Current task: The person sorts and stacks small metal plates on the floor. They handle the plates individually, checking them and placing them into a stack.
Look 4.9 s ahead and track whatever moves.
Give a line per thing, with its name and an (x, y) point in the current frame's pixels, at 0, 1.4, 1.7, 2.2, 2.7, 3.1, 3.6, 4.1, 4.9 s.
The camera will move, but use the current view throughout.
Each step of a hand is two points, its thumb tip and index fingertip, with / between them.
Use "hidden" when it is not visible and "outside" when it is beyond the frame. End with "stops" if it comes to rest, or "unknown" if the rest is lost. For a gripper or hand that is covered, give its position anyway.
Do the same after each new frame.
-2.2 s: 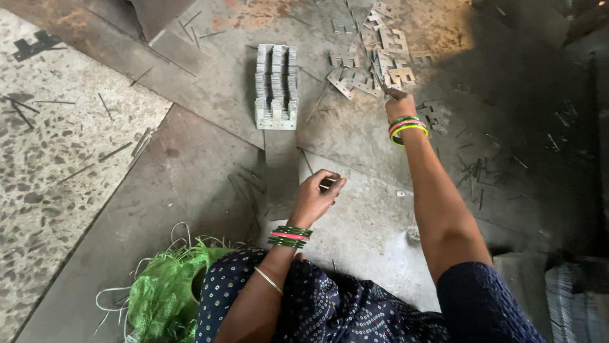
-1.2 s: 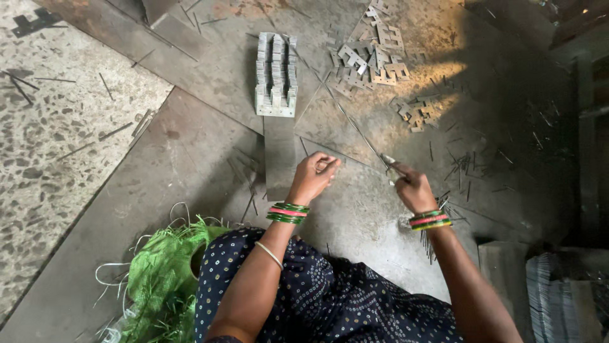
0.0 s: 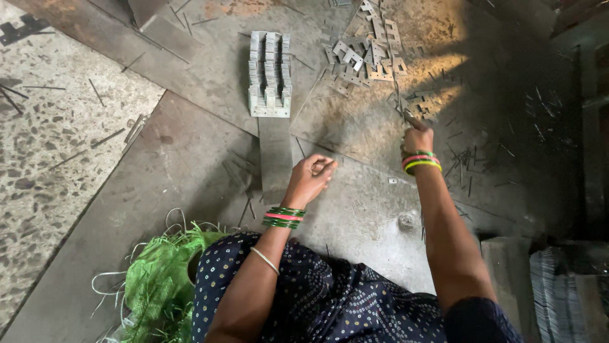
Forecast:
long twisted metal rod: (392, 67) (434, 199) (409, 190) (423, 207) (409, 189) (441, 232) (432, 142) (411, 79) (424, 138)
loose pile of E-shaped metal plates: (366, 55) (388, 80) (406, 83) (411, 94) (418, 102) (415, 103) (401, 89) (388, 85) (399, 99)
left hand: (336, 165)/(333, 163) (335, 176)/(329, 176) (332, 187)/(327, 186) (330, 193)/(326, 192) (334, 197)/(329, 195) (338, 198)/(332, 197) (345, 194)/(339, 193) (337, 181)/(332, 182) (344, 191)/(337, 191)
right hand: (410, 133)/(407, 114) (476, 340)/(476, 320) (441, 284)/(439, 268) outside/(473, 332) (449, 322)/(449, 305) outside/(479, 330) (446, 253)/(445, 234) (430, 164)/(425, 150) (446, 263)/(447, 243)

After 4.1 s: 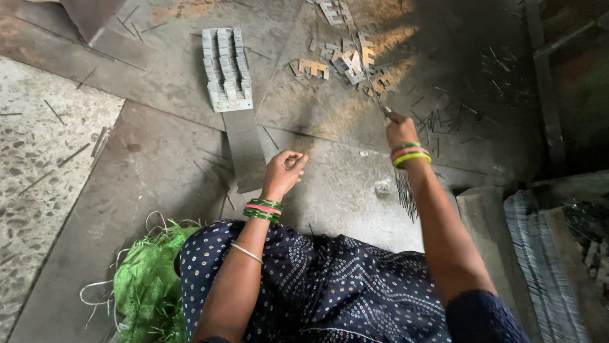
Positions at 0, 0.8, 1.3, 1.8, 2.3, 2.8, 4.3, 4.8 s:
long twisted metal rod: (360, 52) (380, 103) (366, 103) (355, 150) (332, 133) (403, 175) (382, 177) (449, 245)
loose pile of E-shaped metal plates: (341, 62) (351, 74) (346, 73) (344, 75) (347, 76) (360, 79) (368, 81) (381, 97)
left hand: (306, 158)/(303, 160) (315, 166)/(310, 167) (311, 161)/(306, 163) (313, 165)/(307, 166) (312, 164)/(307, 165) (314, 166)/(309, 168) (310, 172)/(304, 173) (317, 177)/(310, 177)
right hand: (394, 128)/(388, 116) (422, 214)/(420, 196) (397, 183)/(396, 174) (388, 216)/(385, 199) (378, 207)/(379, 197) (465, 318)/(465, 302) (452, 290)/(450, 276) outside

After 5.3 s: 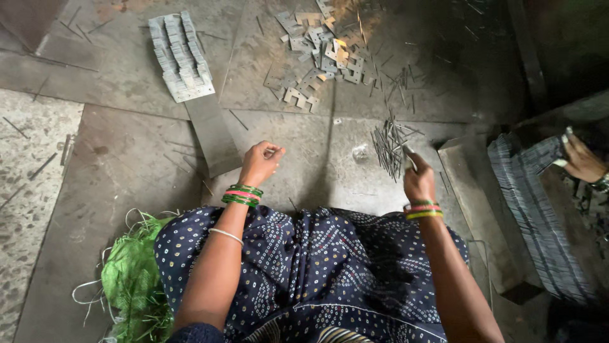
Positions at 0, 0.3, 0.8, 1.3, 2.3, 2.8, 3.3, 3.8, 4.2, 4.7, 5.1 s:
long twisted metal rod: (381, 86) (373, 96) (391, 175) (421, 120) (409, 52) (382, 3) (379, 64) (372, 176) (367, 194) (404, 178) (403, 173)
loose pile of E-shaped metal plates: (322, 55) (319, 55) (330, 69) (335, 66) (329, 61) stops
left hand: (284, 150)/(278, 152) (284, 150)/(278, 152) (286, 156)/(281, 157) (289, 157)/(283, 157) (287, 151)/(284, 151) (287, 151)/(283, 151) (285, 154)/(278, 152) (282, 162)/(272, 161) (268, 156)/(262, 159) (239, 139)/(246, 145) (243, 93)/(258, 91)
right hand: (409, 165)/(407, 151) (404, 175)/(399, 160) (450, 312)/(439, 280) (429, 199)/(428, 180) (403, 101)/(405, 93) (383, 40)/(380, 42) (406, 159)/(408, 152) (438, 316)/(429, 295) (403, 262)/(402, 244) (479, 277)/(470, 254) (478, 276)/(485, 261)

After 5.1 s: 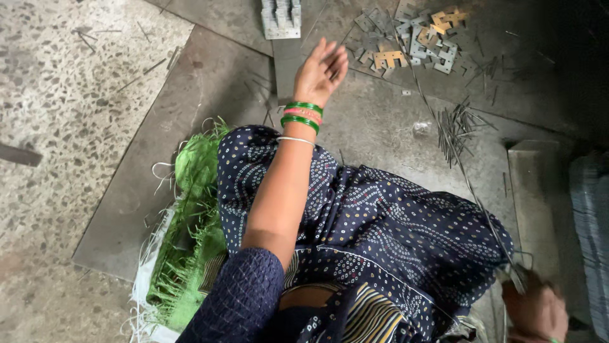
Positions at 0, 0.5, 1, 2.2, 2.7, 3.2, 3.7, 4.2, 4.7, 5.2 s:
long twisted metal rod: (452, 148) (472, 170) stops
left hand: (322, 43)/(334, 46) (362, 30)/(376, 32) (341, 54)/(345, 60) (336, 61)/(348, 61) (321, 62)/(331, 60) (374, 46)/(376, 39) (485, 248)/(487, 242) (462, 251)/(463, 246) (433, 232)/(431, 226) (435, 243)/(433, 238)
right hand: (506, 276)/(520, 266) (328, 168)/(329, 147) (331, 170)/(333, 162) (363, 129)/(381, 107) (373, 135)/(383, 122) (293, 155)/(289, 134) (375, 150)/(378, 122) (356, 184)/(352, 131) (320, 204)/(331, 148) (298, 183)/(325, 136)

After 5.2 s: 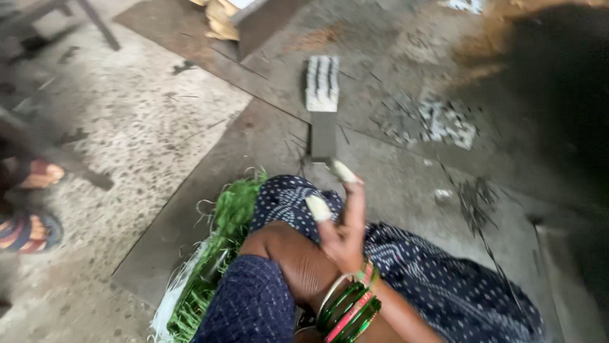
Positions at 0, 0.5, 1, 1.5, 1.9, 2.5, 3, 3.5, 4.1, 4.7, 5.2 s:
long twisted metal rod: (481, 233) (481, 233) (484, 245) (500, 239) (507, 195) (471, 212) (466, 223) (496, 234) (478, 241) (509, 223) (482, 259)
loose pile of E-shaped metal plates: (430, 122) (430, 122) (430, 122) (430, 122) (430, 122) (408, 107) (415, 115) (407, 112) (414, 124) (417, 131) (408, 136)
left hand: (446, 292)/(444, 286) (450, 280)/(448, 276) (376, 160)/(373, 158) (363, 172)/(363, 169) (347, 165)/(343, 167) (351, 173)/(345, 172) (350, 173)/(345, 173) (354, 182)/(350, 179) (358, 186)/(354, 184) (360, 187)/(355, 185) (361, 191)/(357, 186)
right hand: (318, 208)/(341, 172) (329, 222)/(339, 196) (488, 270)/(500, 261) (513, 264)/(513, 251) (509, 209)/(510, 198) (494, 261)/(494, 252) (502, 271)/(496, 257) (522, 281)/(521, 269) (500, 288)/(499, 277) (520, 251)/(519, 235) outside/(506, 330)

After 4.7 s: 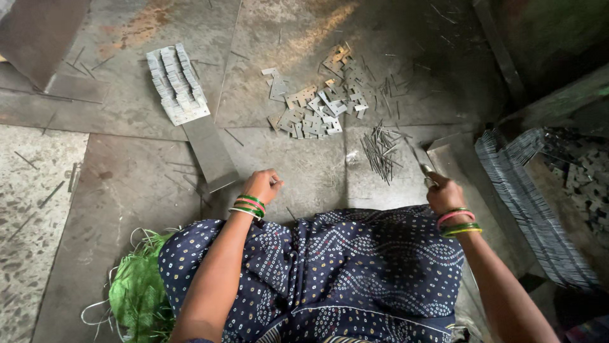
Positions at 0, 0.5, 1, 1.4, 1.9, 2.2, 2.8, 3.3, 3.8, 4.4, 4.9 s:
long twisted metal rod: (419, 162) (409, 203) (385, 185) (425, 216) (454, 211) (458, 194) (400, 130) stops
loose pile of E-shaped metal plates: (316, 100) (310, 112) (315, 117) (315, 124) (316, 121) (316, 121) (316, 121) (302, 123) (309, 129) stops
left hand: (282, 184)/(276, 182) (285, 188)/(279, 184) (281, 188)/(275, 183) (285, 190)/(279, 186) (285, 190)/(279, 185) (286, 191)/(279, 186) (289, 180)/(284, 178) (285, 173)/(280, 172) stops
right hand: (437, 188)/(432, 173) (457, 283)/(448, 261) (418, 226)/(411, 212) (471, 290)/(467, 265) (494, 269)/(486, 248) (495, 243)/(490, 223) (363, 144)/(370, 129) (332, 107)/(350, 94) (355, 139)/(364, 127) (341, 143)/(349, 138) (336, 140)/(346, 138)

